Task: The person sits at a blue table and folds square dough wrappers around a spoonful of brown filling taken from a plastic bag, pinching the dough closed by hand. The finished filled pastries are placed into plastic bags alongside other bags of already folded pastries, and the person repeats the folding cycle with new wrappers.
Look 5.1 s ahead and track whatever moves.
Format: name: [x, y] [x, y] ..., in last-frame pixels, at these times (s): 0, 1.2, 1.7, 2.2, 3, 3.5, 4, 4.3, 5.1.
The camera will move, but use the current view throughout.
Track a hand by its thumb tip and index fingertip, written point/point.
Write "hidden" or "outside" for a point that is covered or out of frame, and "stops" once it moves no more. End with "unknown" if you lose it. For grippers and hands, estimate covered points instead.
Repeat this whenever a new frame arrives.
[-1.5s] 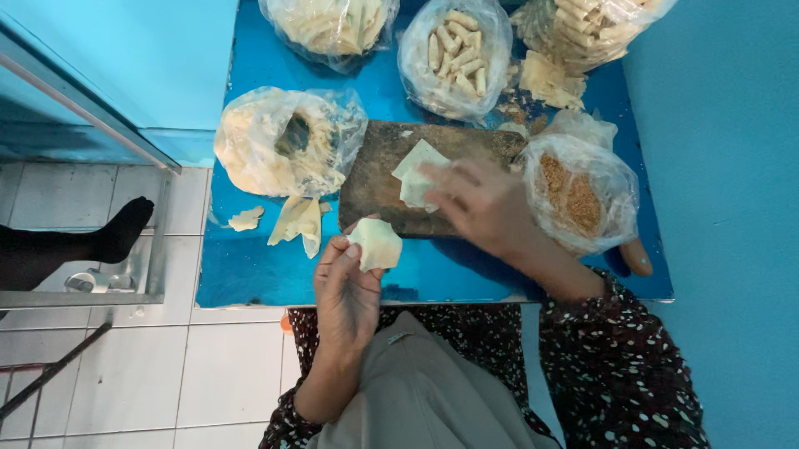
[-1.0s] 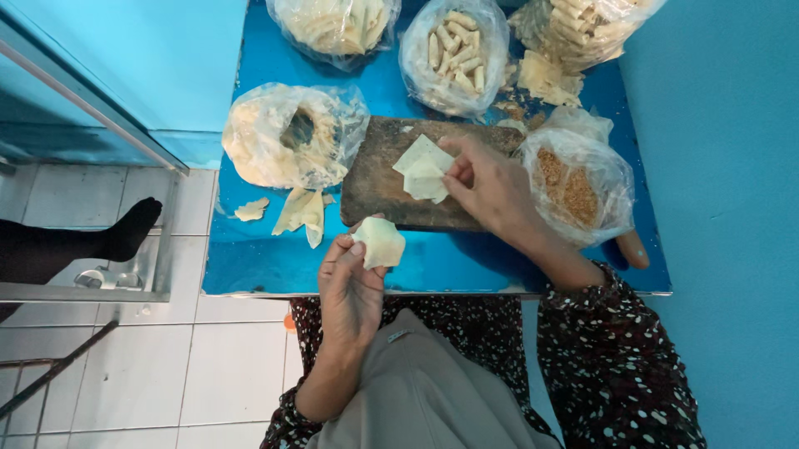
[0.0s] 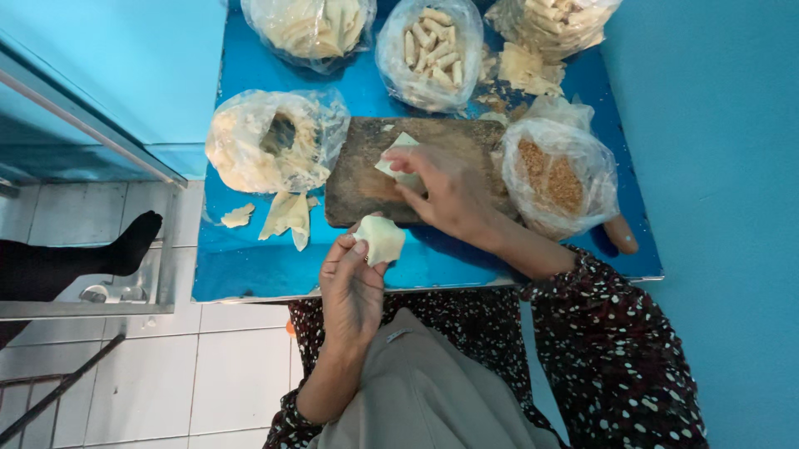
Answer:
pale dough wrapper: [380, 239] [407, 248] [451, 226] [461, 206] [534, 307] stops
torn pale dough wrapper: hidden [414, 260] [415, 250] [391, 258] [485, 286] [359, 301] [410, 324] stops
pale dough wrapper: [409, 178] [526, 289] stops
left hand: [365, 242]/[365, 235] [384, 255]/[388, 250] [407, 267]/[400, 260] [408, 263]/[403, 256] [537, 321]/[542, 312] [380, 340]/[370, 326] [353, 293]/[339, 286] [403, 304]/[391, 297] [518, 227]/[507, 206]
right hand: [404, 189]/[396, 156] [411, 245]/[416, 221] [481, 213]/[482, 196] [479, 226]/[467, 207] [558, 307]/[552, 268] [476, 328]/[452, 313] [381, 180]/[371, 170] [417, 191]/[411, 189] [568, 204]/[537, 199]

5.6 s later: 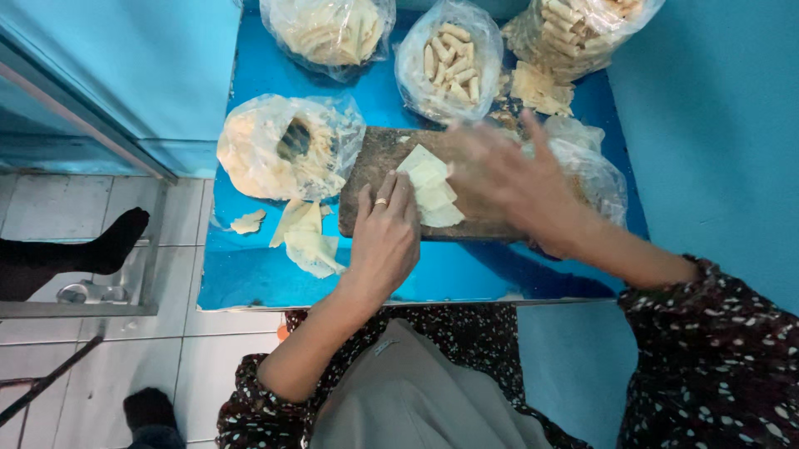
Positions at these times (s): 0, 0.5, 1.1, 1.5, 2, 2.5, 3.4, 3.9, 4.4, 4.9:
pale dough wrapper: [439, 213] [439, 213] [439, 213] [439, 213] [439, 213] [439, 213] [439, 213] [505, 341] [501, 374] [487, 370]
pinch of brown filling: hidden hidden hidden hidden hidden [548, 339] [570, 425] [570, 425] outside hidden
left hand: [409, 223]/[403, 190] [427, 310]/[425, 278] [501, 311]/[488, 282] [522, 315]/[511, 307] [441, 298]/[431, 294] [481, 308]/[468, 299] [496, 340]/[491, 338] [496, 361]/[504, 346] [503, 405]/[499, 397] [490, 399]/[484, 391]
right hand: [475, 183]/[449, 164] [483, 273]/[443, 265] [591, 283]/[577, 256] [697, 312]/[743, 266] [579, 266]/[587, 226] [517, 304]/[533, 248] [550, 336]/[567, 299] [535, 355]/[548, 318] [525, 396]/[530, 376] [508, 406]/[511, 378]

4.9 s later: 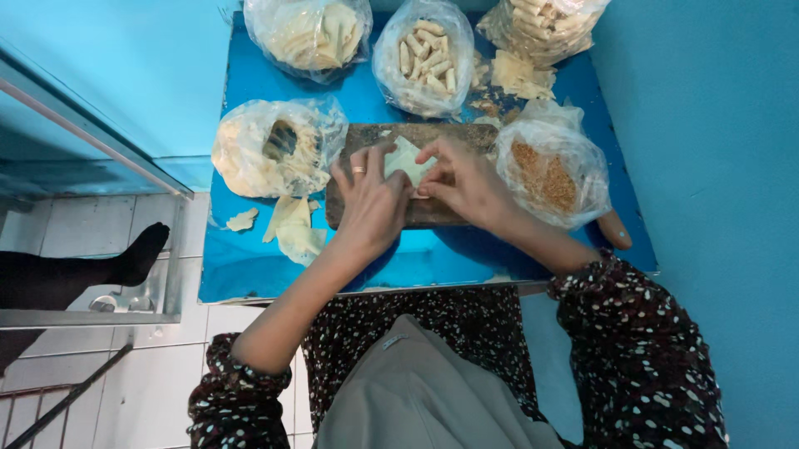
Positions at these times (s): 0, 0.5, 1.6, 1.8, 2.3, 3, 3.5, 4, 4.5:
pale dough wrapper: [418, 192] [399, 172] [412, 195] [416, 201] [431, 220] [444, 248] [457, 260] [470, 264] [476, 258]
pinch of brown filling: hidden hidden hidden hidden [432, 195] [451, 238] hidden hidden hidden
left hand: [408, 193]/[402, 187] [386, 184]/[380, 178] [400, 201]/[402, 183] [400, 210]/[395, 197] [414, 227]/[413, 216] [429, 261]/[430, 252] [450, 277]/[444, 272] [459, 271]/[460, 263] [477, 286]/[466, 266]
right hand: [419, 187]/[419, 159] [404, 176]/[399, 151] [430, 196]/[427, 181] [434, 203]/[432, 188] [447, 232]/[449, 215] [462, 262]/[463, 240] [472, 267]/[475, 245] [483, 269]/[486, 253] [496, 274]/[496, 255]

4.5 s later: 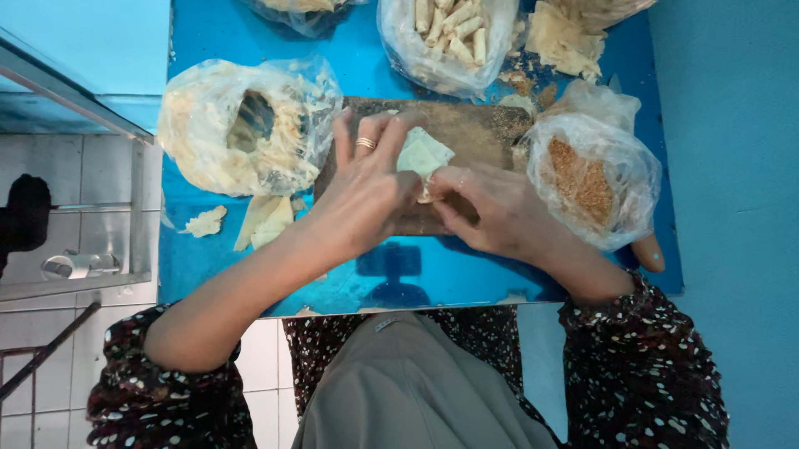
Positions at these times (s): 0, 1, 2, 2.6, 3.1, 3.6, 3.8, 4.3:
pale dough wrapper: [424, 191] [429, 171] [416, 172] [406, 167] [404, 159] [398, 145] [397, 141] [393, 125]
left hand: [417, 222]/[406, 198] [414, 181]/[416, 170] [397, 179]/[394, 172] [389, 169]/[386, 164] [390, 158]/[384, 153] [384, 145]/[379, 142] [385, 140]/[378, 137] [382, 127]/[375, 126]
right hand: [440, 208]/[438, 185] [437, 166]/[443, 140] [446, 188]/[427, 178] [435, 185]/[414, 178] [422, 170]/[413, 159] [429, 162]/[406, 156] [420, 166]/[404, 161] [403, 136]/[402, 111]

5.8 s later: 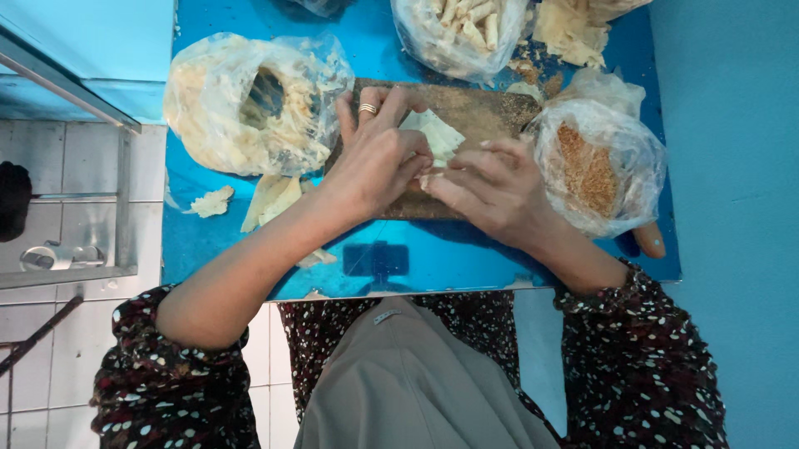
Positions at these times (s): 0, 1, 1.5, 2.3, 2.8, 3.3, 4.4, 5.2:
pale dough wrapper: [429, 171] [434, 162] [431, 161] [426, 158] [423, 154] [419, 152] [426, 142] [417, 144]
left hand: [422, 167]/[419, 166] [421, 168]/[413, 158] [415, 162]/[407, 158] [411, 157]/[401, 153] [408, 153]/[400, 150] [404, 149]/[397, 147] [410, 142]/[400, 143] [399, 134]/[389, 131]
right hand: [442, 195]/[431, 184] [457, 181]/[447, 175] [462, 189]/[445, 184] [455, 186]/[438, 181] [462, 183]/[434, 176] [452, 186]/[423, 176] [460, 165]/[450, 150] [432, 167]/[424, 162]

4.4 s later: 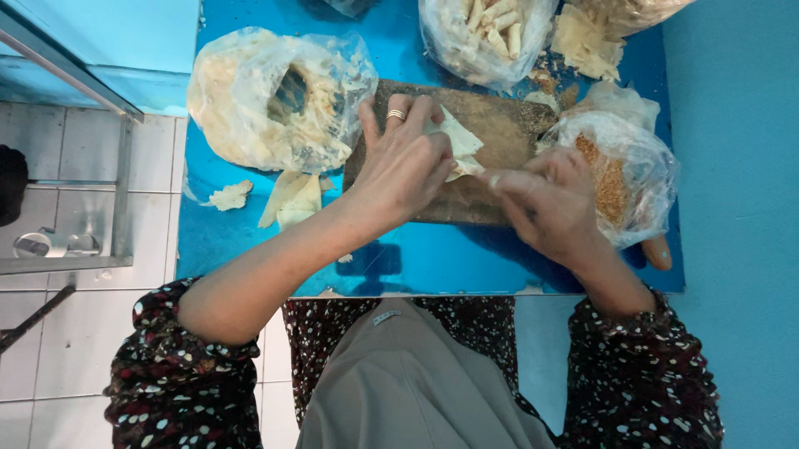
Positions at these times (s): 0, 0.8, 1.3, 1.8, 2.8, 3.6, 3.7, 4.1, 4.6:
pale dough wrapper: [464, 168] [456, 170] [440, 159] [438, 160] [440, 141] [438, 132] [439, 130] [436, 125] [438, 117]
left hand: [448, 167]/[437, 167] [438, 159]/[427, 155] [424, 154]/[415, 151] [425, 154]/[417, 150] [431, 152]/[416, 149] [426, 138]/[423, 130] [430, 137]/[423, 130] [432, 127]/[425, 111] [433, 133]/[428, 106]
right hand: [497, 192]/[491, 180] [469, 193]/[463, 189] [444, 182]/[440, 168] [450, 183]/[440, 168] [451, 143]/[461, 112] [444, 143]/[450, 126] [443, 133]/[456, 115] [443, 135]/[451, 116] [445, 126]/[450, 106]

